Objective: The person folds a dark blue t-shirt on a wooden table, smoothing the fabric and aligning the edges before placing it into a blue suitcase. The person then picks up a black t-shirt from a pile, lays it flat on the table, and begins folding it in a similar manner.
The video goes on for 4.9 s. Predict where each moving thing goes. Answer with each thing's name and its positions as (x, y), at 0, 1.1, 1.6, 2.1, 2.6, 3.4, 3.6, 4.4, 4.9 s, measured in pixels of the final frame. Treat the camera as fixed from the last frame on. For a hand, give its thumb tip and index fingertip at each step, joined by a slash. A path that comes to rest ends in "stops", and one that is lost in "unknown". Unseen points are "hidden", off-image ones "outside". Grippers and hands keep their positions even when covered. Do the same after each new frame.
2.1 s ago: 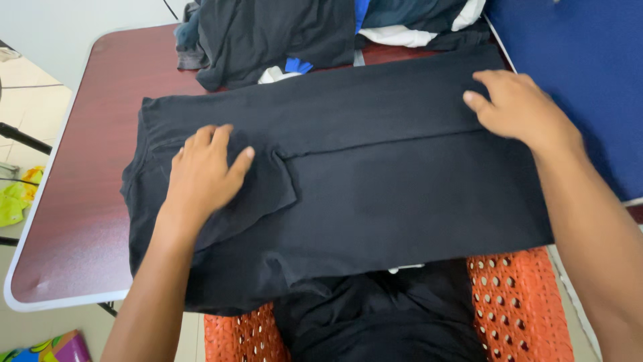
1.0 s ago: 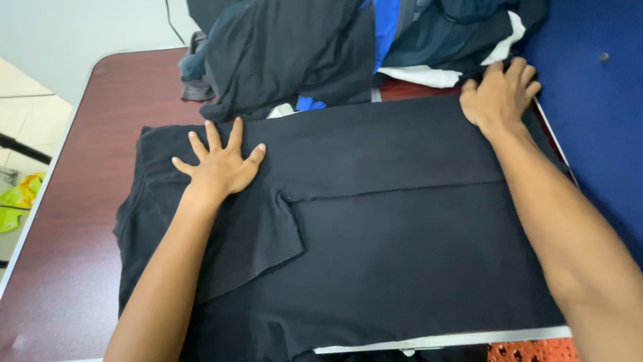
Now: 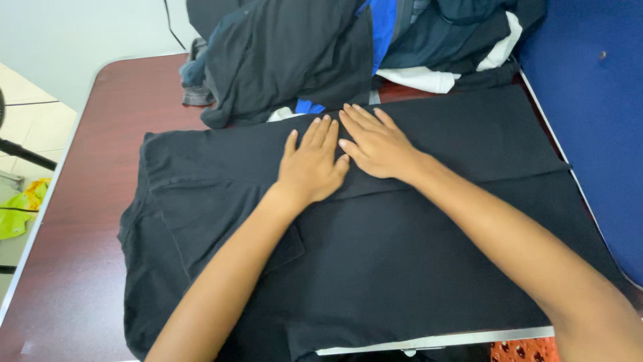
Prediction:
black t-shirt: (342, 221) (342, 221) (342, 221) (347, 226) (351, 241) (350, 235) (350, 235) (350, 235) (343, 229)
left hand: (345, 159)/(333, 119) (285, 270)/(279, 222) (188, 270)/(182, 255) (173, 247)/(166, 252) (176, 282)/(161, 274) (168, 319)/(138, 287) (172, 320)/(139, 301) (181, 308)/(181, 295) (180, 307)/(199, 287)
right hand: (347, 146)/(345, 112) (380, 231)/(371, 187) (364, 232)/(357, 196) (300, 244)/(295, 241) (341, 296)/(324, 267) (480, 294)/(474, 245) (515, 297)/(522, 249) (442, 327)/(440, 279) (301, 246)/(282, 246)

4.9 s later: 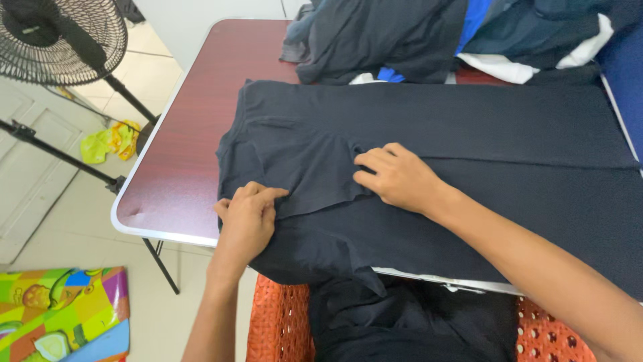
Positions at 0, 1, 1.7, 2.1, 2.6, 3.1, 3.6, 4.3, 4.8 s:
left hand: (267, 204)/(284, 193) (268, 173)/(263, 172) (267, 128)/(256, 131) (266, 145)/(254, 122) (259, 131)/(258, 109) (266, 131)/(253, 123) (258, 114)/(255, 105) (270, 158)/(240, 119) (260, 158)/(270, 151)
right hand: (373, 179)/(358, 174) (347, 119)/(350, 115) (350, 117)/(361, 116) (348, 124)/(353, 103) (353, 110)/(350, 94) (350, 111)/(355, 109) (348, 101)/(354, 98) (350, 146)/(357, 121) (365, 150)/(359, 143)

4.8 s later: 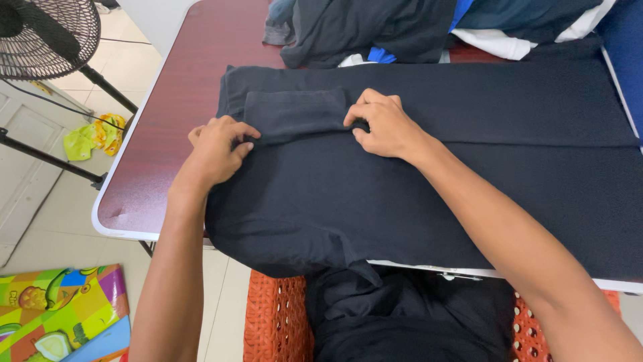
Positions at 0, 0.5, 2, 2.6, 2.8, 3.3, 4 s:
black t-shirt: (397, 169) (402, 170) (420, 176) (420, 176) (428, 181) (432, 189) (427, 162)
left hand: (247, 146)/(257, 138) (240, 145)/(241, 143) (371, 250)/(371, 201) (349, 269)/(336, 239) (337, 266)/(338, 247) (348, 271)/(362, 252) (347, 176)/(349, 171)
right hand: (357, 133)/(350, 126) (362, 141)/(356, 139) (490, 233)/(495, 180) (625, 303)/(630, 261) outside outside outside

